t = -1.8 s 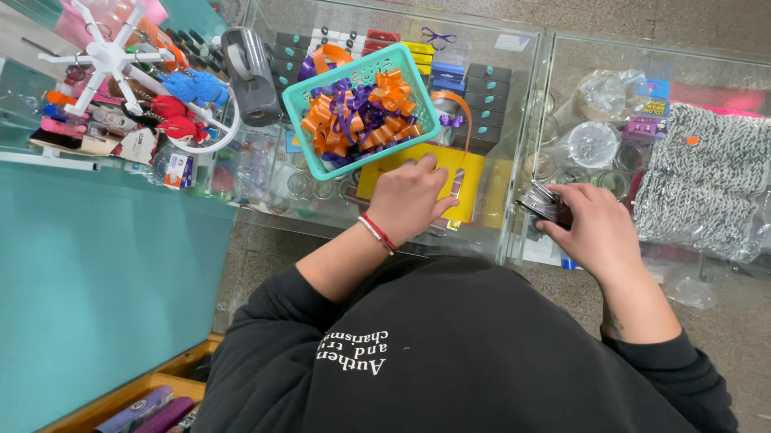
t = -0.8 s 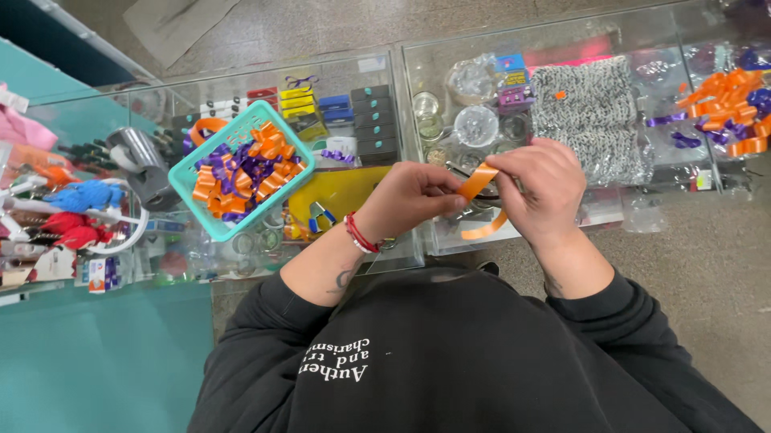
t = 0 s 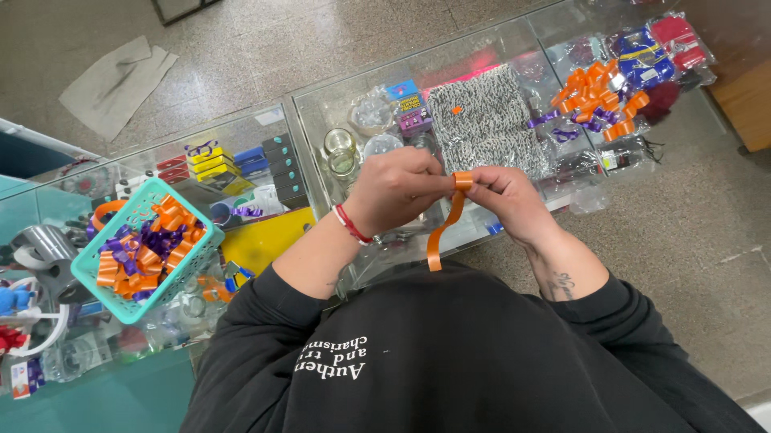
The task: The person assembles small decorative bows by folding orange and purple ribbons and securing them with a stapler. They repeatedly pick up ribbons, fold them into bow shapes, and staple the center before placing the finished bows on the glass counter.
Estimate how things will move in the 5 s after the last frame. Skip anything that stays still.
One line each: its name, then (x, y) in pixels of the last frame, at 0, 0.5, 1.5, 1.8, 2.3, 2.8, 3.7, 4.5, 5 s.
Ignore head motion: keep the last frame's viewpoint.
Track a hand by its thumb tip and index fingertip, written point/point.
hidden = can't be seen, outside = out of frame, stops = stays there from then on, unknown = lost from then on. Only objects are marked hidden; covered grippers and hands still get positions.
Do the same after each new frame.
orange ribbon strip folded into a bow: (458, 202) (480, 167) (478, 141) (479, 155) (467, 170) (467, 164) (487, 168) (470, 173) (375, 171)
black and chrome stapler: (404, 235) (404, 235) (404, 235) (404, 235) (404, 235) (404, 235) (404, 235) (404, 235) (384, 212)
left hand: (449, 178)/(456, 185) (462, 142)/(475, 136) (473, 129)/(477, 126) (471, 150)/(474, 152) (463, 164)/(466, 164) (463, 158)/(465, 156) (484, 164)/(479, 154) (465, 165)/(464, 154) (374, 165)/(372, 157)
right hand: (463, 184)/(453, 185) (491, 139)/(479, 136) (486, 145)/(488, 141) (494, 146)/(500, 171) (498, 134)/(497, 131) (479, 163)/(476, 154) (490, 160)/(489, 145) (470, 166)/(471, 154) (393, 236)/(388, 190)

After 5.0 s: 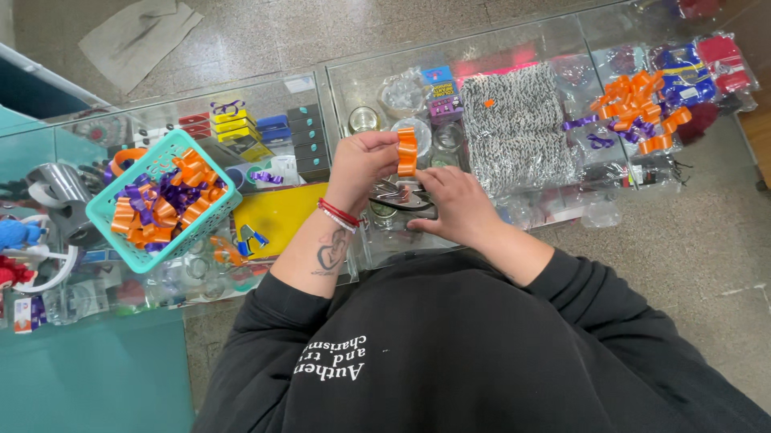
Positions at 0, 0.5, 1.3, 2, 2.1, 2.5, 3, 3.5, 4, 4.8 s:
orange ribbon strip folded into a bow: (407, 153) (375, 162) (392, 180) (383, 170) (378, 162) (385, 157) (439, 168) (525, 128) (584, 105) hidden
black and chrome stapler: (402, 198) (424, 174) (440, 191) (435, 185) (431, 191) (415, 203) (411, 211) (411, 211) hidden hidden
bunch of orange bows and purple curls: (636, 111) (636, 111) (636, 111) (636, 111) (636, 111) (636, 111) (636, 111) (636, 111) (609, 94) (591, 111)
left hand: (407, 147)/(405, 138) (377, 155)/(377, 149) (389, 172)/(396, 162) (382, 164)/(388, 153) (377, 158)/(381, 147) (382, 152)/(383, 147) (436, 166)/(441, 149) (523, 124)/(526, 116) (580, 113)/(578, 92) (456, 185)/(458, 160)
right hand: (414, 221)/(415, 175) (425, 196)/(430, 165) (434, 213)/(435, 183) (426, 206)/(431, 183) (423, 210)/(430, 185) (413, 221)/(423, 182) (432, 205)/(452, 155) (604, 149)/(634, 121) (599, 115)/(616, 87) (509, 139)/(504, 128)

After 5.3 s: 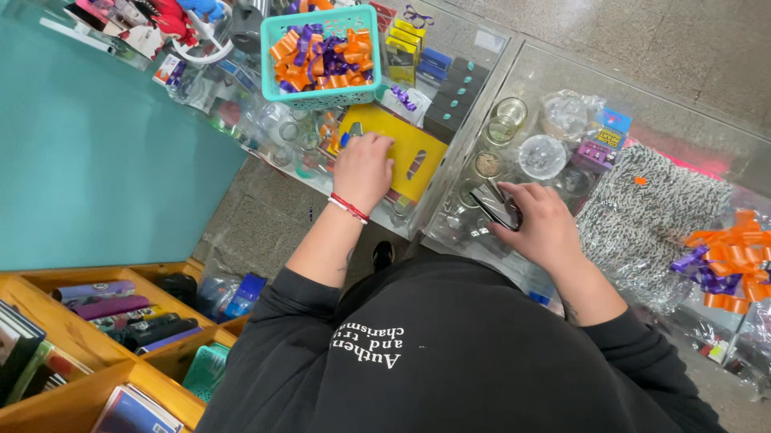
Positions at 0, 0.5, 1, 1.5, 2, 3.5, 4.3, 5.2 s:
black and chrome stapler: (496, 206) (434, 176) (418, 132) (406, 126) stops
left hand: (390, 163)/(392, 146) (391, 161)/(396, 148) (387, 164)/(391, 153) (487, 249)/(488, 237) (547, 252)/(544, 250) (454, 86)/(528, 88) (467, 83)/(540, 93) (567, 270)/(586, 252)
right hand: (496, 227)/(500, 187) (427, 196)/(431, 157) (405, 151)/(427, 114) (559, 77)/(579, 62) (698, 98)/(709, 84) outside/(717, 186) outside/(709, 193) (719, 170)/(696, 158)

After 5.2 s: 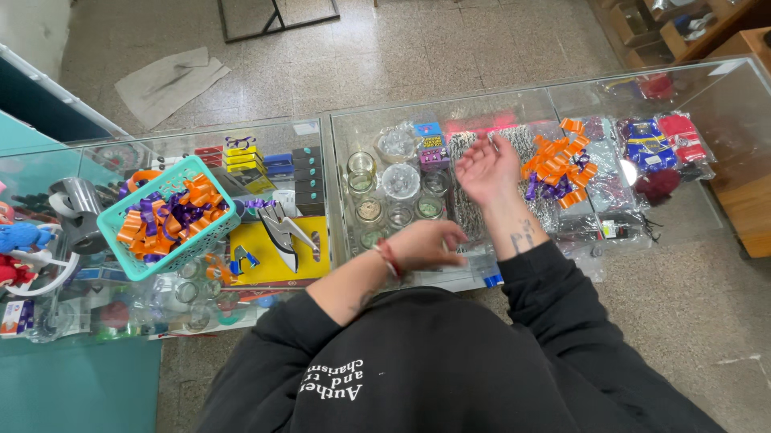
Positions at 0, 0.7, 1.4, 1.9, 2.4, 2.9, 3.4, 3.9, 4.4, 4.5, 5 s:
blue staple remover: (243, 260) (243, 260) (243, 260) (243, 260) (243, 265) (252, 257) (253, 257) (255, 261) (271, 264) (279, 258) (380, 248)
small orange ribbon piece: (218, 269) (218, 269) (218, 269) (218, 269) (214, 272) (218, 270) (164, 295) (118, 281) stops
left hand: (467, 256)/(471, 234) (475, 294)/(460, 287) (319, 270)/(320, 269) (211, 283)/(206, 275) (224, 280)/(211, 266) (229, 281)/(218, 266) (160, 305)/(158, 299) (191, 275)/(182, 255) (268, 264)/(262, 249) (277, 260)/(274, 245) (374, 247)/(392, 229)
right hand: (500, 132)/(483, 133) (392, 151)/(393, 147) (323, 227)/(324, 225) (264, 241)/(265, 235) (244, 273)/(250, 259) (255, 251)/(246, 254) (256, 253)/(240, 260) (259, 258)/(244, 264) (273, 273)/(269, 263) (282, 273)/(277, 259) (371, 260)/(368, 248)

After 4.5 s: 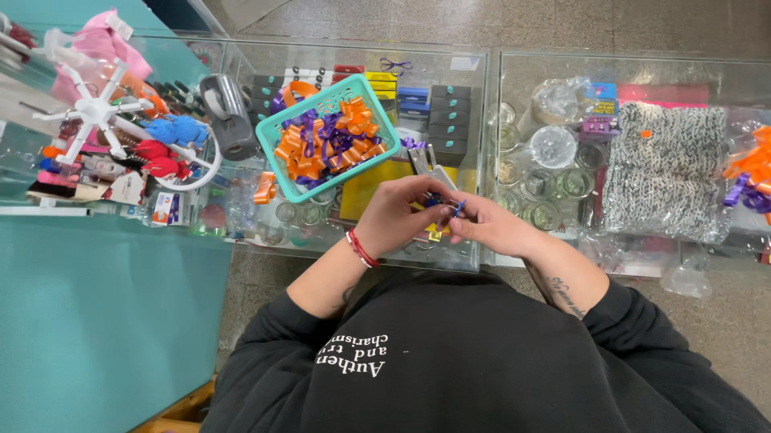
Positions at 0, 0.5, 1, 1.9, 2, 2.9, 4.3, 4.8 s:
blue staple remover: (445, 206) (555, 219) (696, 237) (764, 214) outside (658, 204) (658, 191) (663, 189)
small orange ribbon bow: hidden hidden hidden (739, 167) (717, 172) (656, 178) (643, 166) (644, 166)
left hand: (448, 209)/(451, 192) (551, 217)/(582, 202) (709, 183)/(718, 177) (730, 175)/(730, 167) (713, 171)/(711, 171) (642, 188)/(648, 181) (647, 177)/(639, 176) (650, 174)/(643, 176)
right hand: (447, 223)/(431, 205) (542, 230)/(536, 215) (699, 244)/(678, 231) (763, 223)/(747, 203) outside/(758, 195) (638, 216)/(658, 197) (645, 199)/(672, 191) (650, 197)/(679, 182)

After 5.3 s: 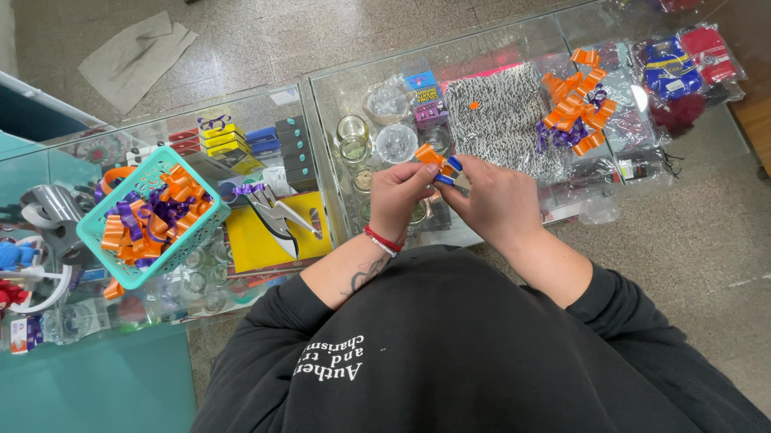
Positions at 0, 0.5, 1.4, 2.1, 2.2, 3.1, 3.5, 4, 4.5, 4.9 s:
blue staple remover: (449, 172) (449, 171) (447, 170) (444, 173) (445, 171) (445, 170) (447, 173) (480, 176) (563, 181) (597, 175)
small orange ribbon bow: (429, 156) (427, 154) (428, 153) (424, 152) (423, 152) (422, 154) (424, 156) (430, 145) stops
left hand: (437, 164)/(436, 169) (436, 161)/(436, 165) (435, 163)/(435, 169) (433, 159)/(432, 165) (431, 158)/(431, 164) (430, 162)/(430, 168) (434, 165)/(433, 170) (434, 145)/(427, 152) (481, 131)/(469, 121) (527, 140)/(532, 138)
right hand: (439, 187)/(459, 167) (439, 186)/(460, 162) (438, 184)/(458, 162) (436, 183)/(450, 166) (435, 183)/(452, 163) (437, 181)/(451, 162) (435, 181)/(447, 162) (466, 189)/(483, 167) (551, 192)/(568, 174) (583, 185)/(598, 167)

